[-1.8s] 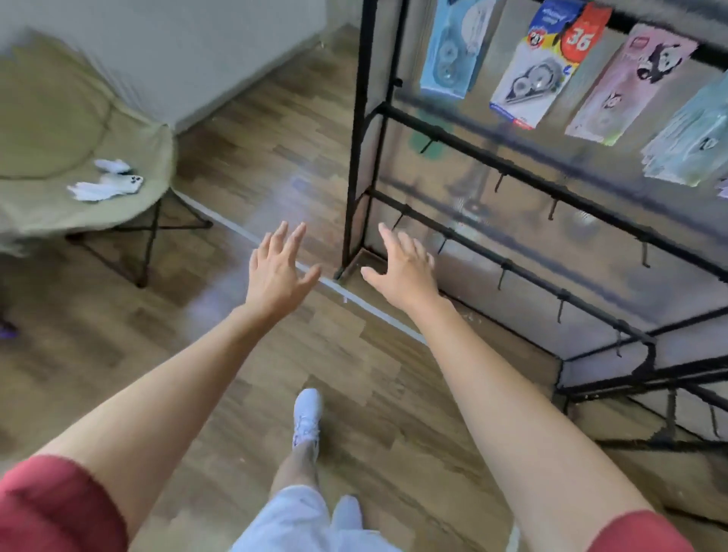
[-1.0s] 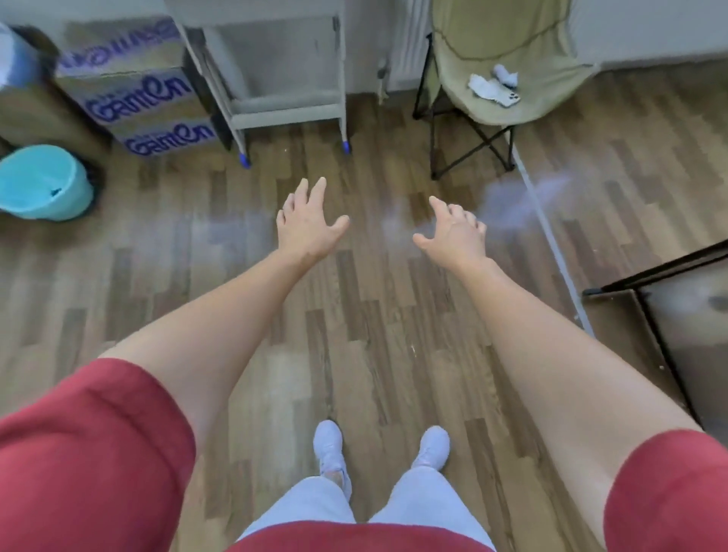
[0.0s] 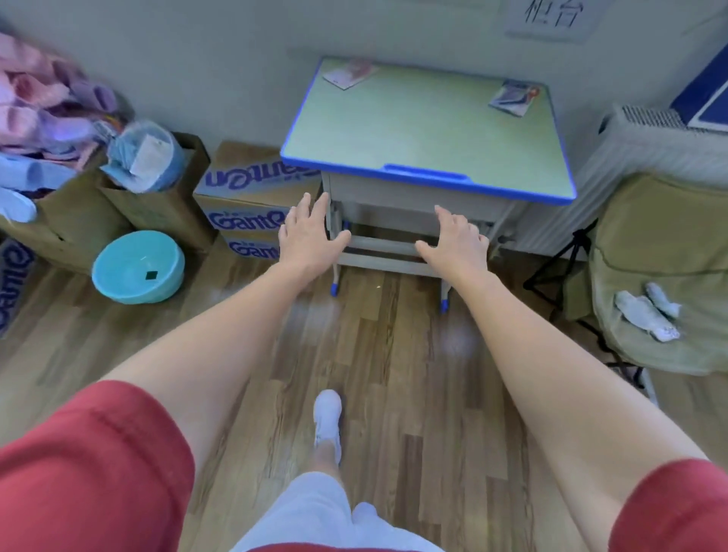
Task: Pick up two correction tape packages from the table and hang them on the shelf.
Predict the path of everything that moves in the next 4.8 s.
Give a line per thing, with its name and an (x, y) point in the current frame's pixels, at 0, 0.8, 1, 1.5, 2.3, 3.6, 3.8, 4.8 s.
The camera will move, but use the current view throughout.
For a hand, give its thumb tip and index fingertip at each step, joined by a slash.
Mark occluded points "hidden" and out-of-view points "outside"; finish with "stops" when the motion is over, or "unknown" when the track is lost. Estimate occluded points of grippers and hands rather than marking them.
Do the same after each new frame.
pink correction tape package: (349, 74) (349, 74) (349, 74) (357, 73) (407, 75) (438, 104) (454, 129) outside
blue and red correction tape package: (514, 98) (514, 98) (514, 98) (514, 98) (514, 96) (504, 151) (506, 189) outside
left hand: (344, 227)/(320, 189) (359, 80)/(342, 56) (365, 76)/(349, 53) (366, 83)/(358, 61) (416, 80)/(413, 65) (443, 114)/(450, 97) (455, 141)/(469, 125) outside
right hand: (419, 238)/(439, 202) (411, 88)/(425, 71) (412, 79)/(423, 64) (418, 77)/(430, 64) (480, 97)/(514, 81) (485, 137)/(509, 136) (487, 169)/(516, 175) outside

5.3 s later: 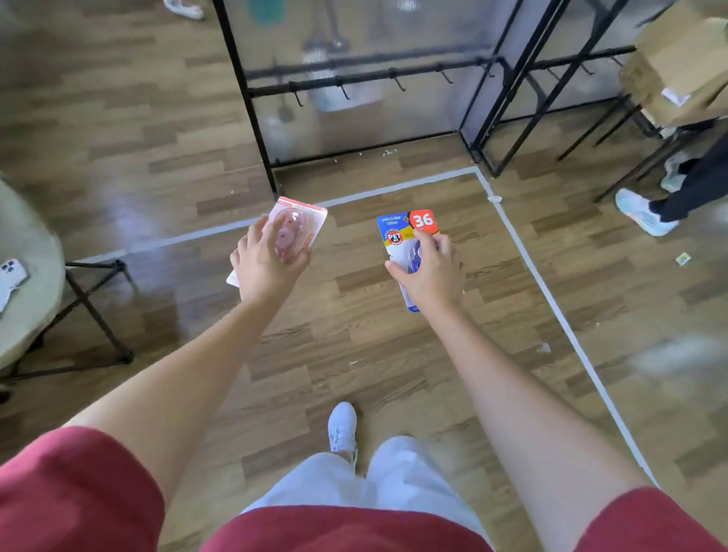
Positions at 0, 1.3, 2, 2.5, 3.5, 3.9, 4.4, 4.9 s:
pink correction tape package: (284, 238) outside outside outside outside outside outside outside
blue and red correction tape package: (414, 256) outside outside outside outside stops
left hand: (306, 248)/(287, 213) outside outside outside outside outside outside outside
right hand: (389, 262)/(415, 234) outside outside outside outside outside outside outside

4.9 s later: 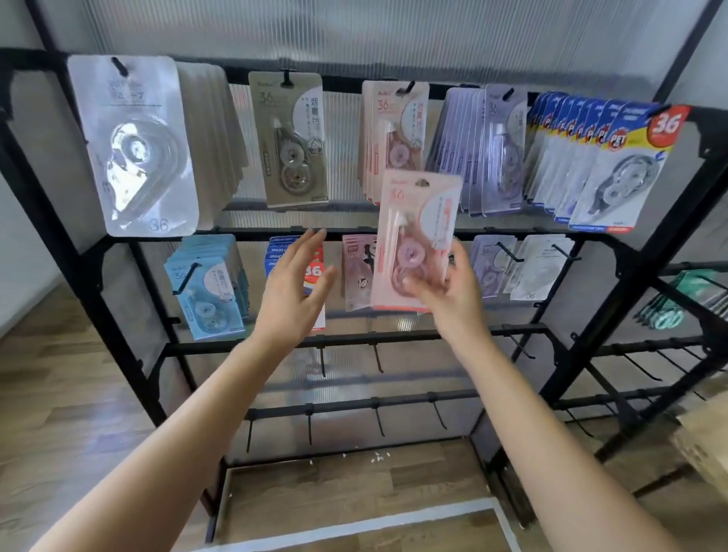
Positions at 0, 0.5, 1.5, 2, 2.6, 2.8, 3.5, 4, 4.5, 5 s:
pink correction tape package: (416, 241) (415, 143) (399, 146) (400, 152) stops
purple correction tape package: (504, 148) (504, 148) (504, 148) (504, 148) (504, 148) (504, 148) (499, 149) (510, 167) (519, 160) (522, 187)
left hand: (330, 263)/(322, 229) (326, 257)/(307, 216) (321, 270)/(301, 220) (316, 308)/(297, 257) (364, 339)/(346, 282) (398, 315)/(382, 257) (486, 172)/(456, 146) (489, 188)/(451, 160) (485, 151)/(449, 140) (473, 181)/(438, 164)
right hand: (399, 281)/(423, 241) (405, 174)/(427, 143) (390, 169)/(418, 138) (406, 198)/(430, 163) (441, 275)/(452, 244) (476, 251)/(491, 224) (479, 202)/(496, 162) (490, 200)/(502, 173) (505, 186)/(506, 175) (508, 213)/(516, 201)

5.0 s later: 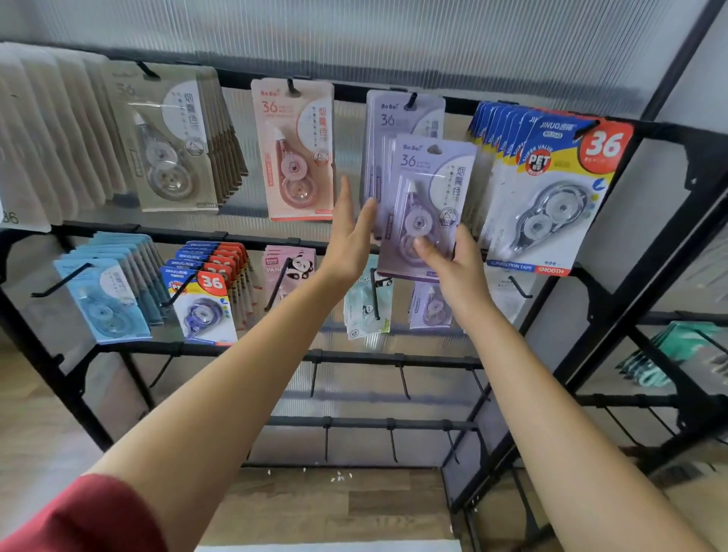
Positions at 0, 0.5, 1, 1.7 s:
purple correction tape package: (425, 209) (456, 336) (459, 342) (444, 306)
left hand: (372, 198)/(343, 175) (381, 355)/(357, 311) (376, 370)/(362, 325) (373, 352)/(358, 312)
right hand: (413, 238)/(425, 224) (446, 360)/(458, 338) (453, 360)/(460, 346) (435, 322)/(441, 324)

